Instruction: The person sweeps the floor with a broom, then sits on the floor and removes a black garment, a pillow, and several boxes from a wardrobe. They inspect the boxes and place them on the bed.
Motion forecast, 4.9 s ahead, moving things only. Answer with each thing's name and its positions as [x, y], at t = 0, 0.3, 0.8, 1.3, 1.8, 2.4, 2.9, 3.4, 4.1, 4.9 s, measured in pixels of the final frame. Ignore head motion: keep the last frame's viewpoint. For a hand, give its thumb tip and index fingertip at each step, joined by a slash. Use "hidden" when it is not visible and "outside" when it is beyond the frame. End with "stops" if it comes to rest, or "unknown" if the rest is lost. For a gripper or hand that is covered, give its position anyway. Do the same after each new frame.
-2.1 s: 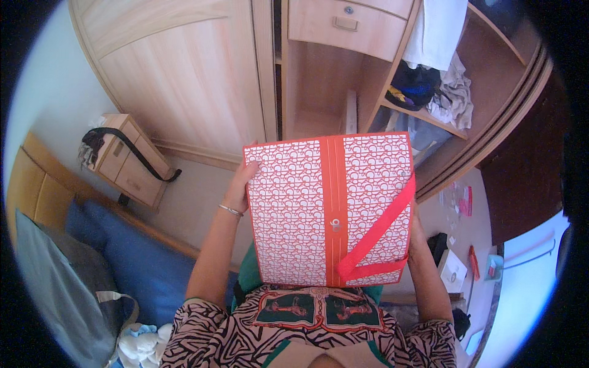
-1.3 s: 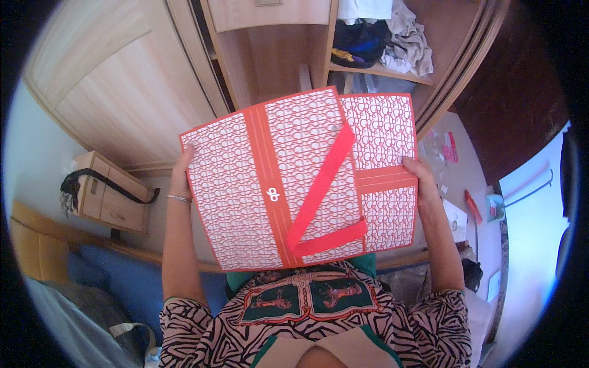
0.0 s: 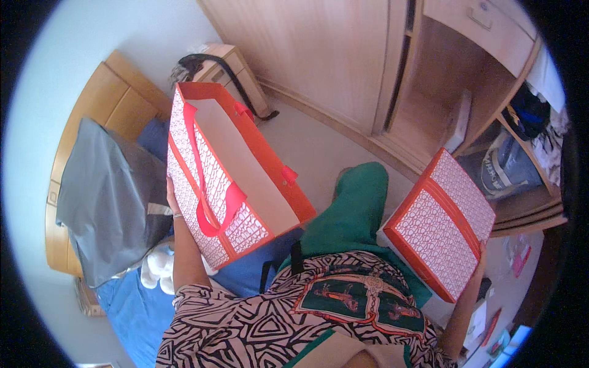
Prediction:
red and white patterned gift bag: [230, 175] [195, 170] [221, 217] [210, 244] [241, 248] stops
red and white patterned gift box: [442, 224] [440, 234] [440, 246] [433, 245] [433, 244] [436, 243] [431, 240] [431, 253] [436, 253] [443, 244]
left hand: [165, 178]/[178, 169] [140, 141]/[130, 126] [159, 180]/[168, 181] [161, 217]/[161, 218] [242, 174]/[241, 154] [409, 201]/[403, 206] [408, 186]/[398, 194] [412, 183]/[414, 186] [405, 171]/[414, 176] [408, 176]/[409, 171]
right hand: [484, 241]/[472, 234] [484, 254]/[468, 246] [481, 264]/[471, 257] [476, 268]/[468, 262] [477, 267]/[466, 264] [483, 260]/[480, 254] [484, 252]/[472, 251] [492, 267]/[486, 258] [496, 276]/[504, 259] [518, 235]/[520, 228]

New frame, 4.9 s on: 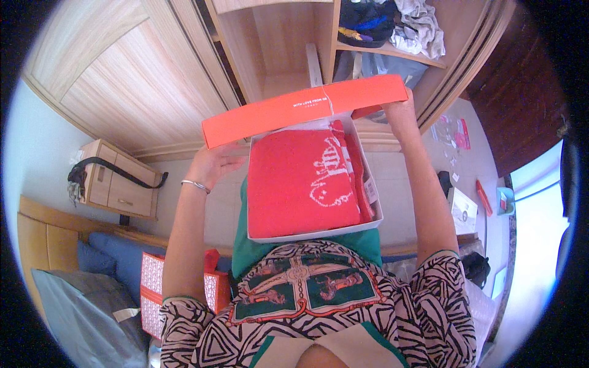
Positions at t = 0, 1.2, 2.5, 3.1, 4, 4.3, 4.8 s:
left hand: [230, 140]/[236, 137] [235, 111]/[228, 103] [253, 177]/[250, 172] [259, 225]/[254, 179] [265, 230]/[260, 194] [268, 215]/[263, 186] [266, 215]/[263, 186]
right hand: [375, 91]/[373, 85] [329, 214]/[325, 184] [380, 166]/[375, 159] [373, 182]/[376, 167] [378, 190]/[379, 180] [380, 190]/[376, 187] [374, 201]/[372, 196]

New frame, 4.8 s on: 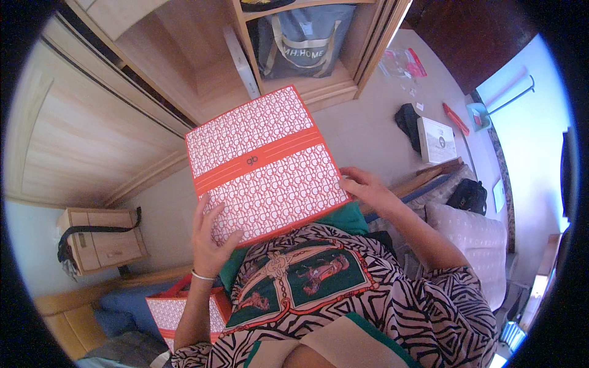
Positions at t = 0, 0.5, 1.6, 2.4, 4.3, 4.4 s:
red and white patterned gift bag: [170, 315] [170, 315] [170, 315] [170, 315] [124, 284] [131, 283]
red and white patterned gift box: [265, 166] [266, 168] [261, 166] [256, 169] [271, 136] [272, 131]
left hand: [237, 234]/[222, 208] [228, 184]/[209, 161] [202, 180]/[219, 176] [216, 197]/[215, 182] [136, 316]/[134, 308] [143, 314]/[141, 307]
right hand: [339, 181]/[337, 172] [301, 148]/[308, 109] [315, 132]/[313, 123] [313, 135]/[308, 133] [320, 133]/[309, 131] [326, 132]/[314, 130]

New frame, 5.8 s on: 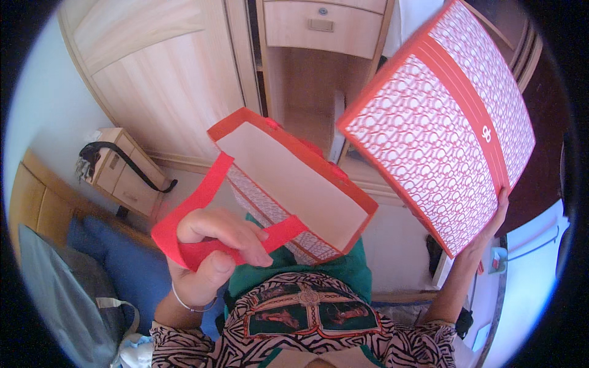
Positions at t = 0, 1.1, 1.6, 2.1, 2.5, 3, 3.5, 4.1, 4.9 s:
red and white patterned gift bag: [290, 189] [274, 284] [236, 266] [267, 263] [286, 245] [307, 218] [300, 216] [297, 218] [303, 224]
red and white patterned gift box: [446, 129] [439, 125] [438, 96] [418, 132] [421, 139] [424, 142] [418, 145] [422, 144] [418, 141]
left hand: [225, 256]/[239, 238] [275, 297]/[291, 258] [249, 284]/[263, 240] [291, 280]/[293, 234] [292, 255]/[305, 235] [280, 134]/[285, 105] [276, 139]/[278, 116] [270, 143]/[275, 119] [285, 129]/[281, 128]
right hand: [505, 190]/[484, 175] [522, 159]/[502, 132] [527, 144]/[503, 116] [517, 133]/[497, 87] [513, 147]/[495, 87] [528, 167]/[509, 88] [523, 163]/[503, 72] [518, 160]/[499, 75] [520, 156]/[497, 52]

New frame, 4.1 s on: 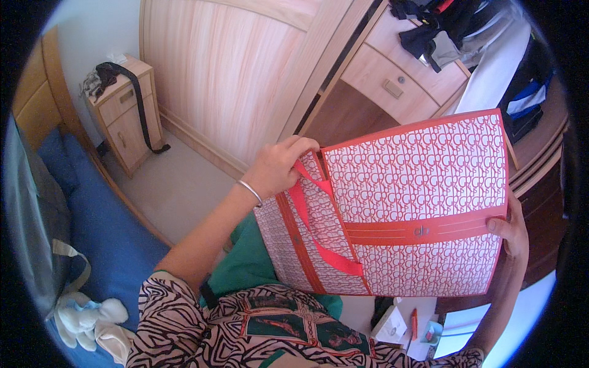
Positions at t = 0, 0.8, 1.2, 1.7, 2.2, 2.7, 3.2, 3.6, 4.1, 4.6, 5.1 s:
red and white patterned gift bag: [304, 235] [306, 241] [308, 239] [294, 215] [311, 195] [304, 197] [301, 215] [304, 221] [306, 221] [306, 230] [314, 222]
red and white patterned gift box: [419, 210] [418, 206] [422, 204] [434, 210] [437, 223] [429, 189] [422, 179] [415, 175] [405, 170] [403, 171] [344, 189]
left hand: [295, 164]/[314, 146] [319, 158]/[313, 156] [319, 156]/[312, 155] [307, 128]/[326, 117] [346, 149]/[367, 142] [330, 139]/[351, 133] [328, 136]/[341, 137] [327, 138]/[338, 141] [338, 135]/[346, 140] [319, 125]/[327, 133] [296, 133]/[307, 139]
right hand: [489, 227]/[488, 177] [492, 222]/[493, 161] [496, 222]/[496, 155] [500, 265]/[519, 207] [500, 272]/[517, 225] [511, 218]/[517, 170] [511, 171]/[508, 135] [502, 147]/[491, 119] [465, 143]/[458, 118] [444, 142]/[434, 106] [336, 215]/[356, 180]

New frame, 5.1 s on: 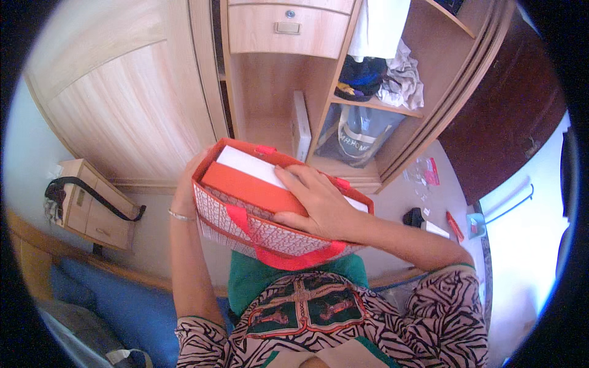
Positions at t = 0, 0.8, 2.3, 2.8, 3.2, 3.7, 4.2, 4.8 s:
red and white patterned gift bag: [271, 225] [292, 251] [208, 232] [203, 207] [211, 212] [225, 218] [229, 220] [223, 223]
red and white patterned gift box: [271, 189] [292, 244] [169, 208] [160, 163] [166, 158] [181, 160] stops
flat white box with gold emblem: [300, 124] [300, 124] [291, 152] [341, 191] [354, 193] [374, 219] [440, 226] [451, 226]
left hand: [201, 155]/[217, 150] [234, 275]/[208, 201] [145, 276]/[147, 274] [142, 241]/[132, 229] [141, 246]/[131, 222] [150, 253]/[132, 226] [158, 253]/[136, 221] [144, 229]/[133, 207]
right hand: [277, 221]/[280, 170] [342, 246]/[335, 207] [325, 171]/[330, 163] [394, 227]/[387, 227] [414, 249]/[398, 245] [408, 259]/[396, 259] [455, 241]/[450, 245] [479, 293]/[477, 297]

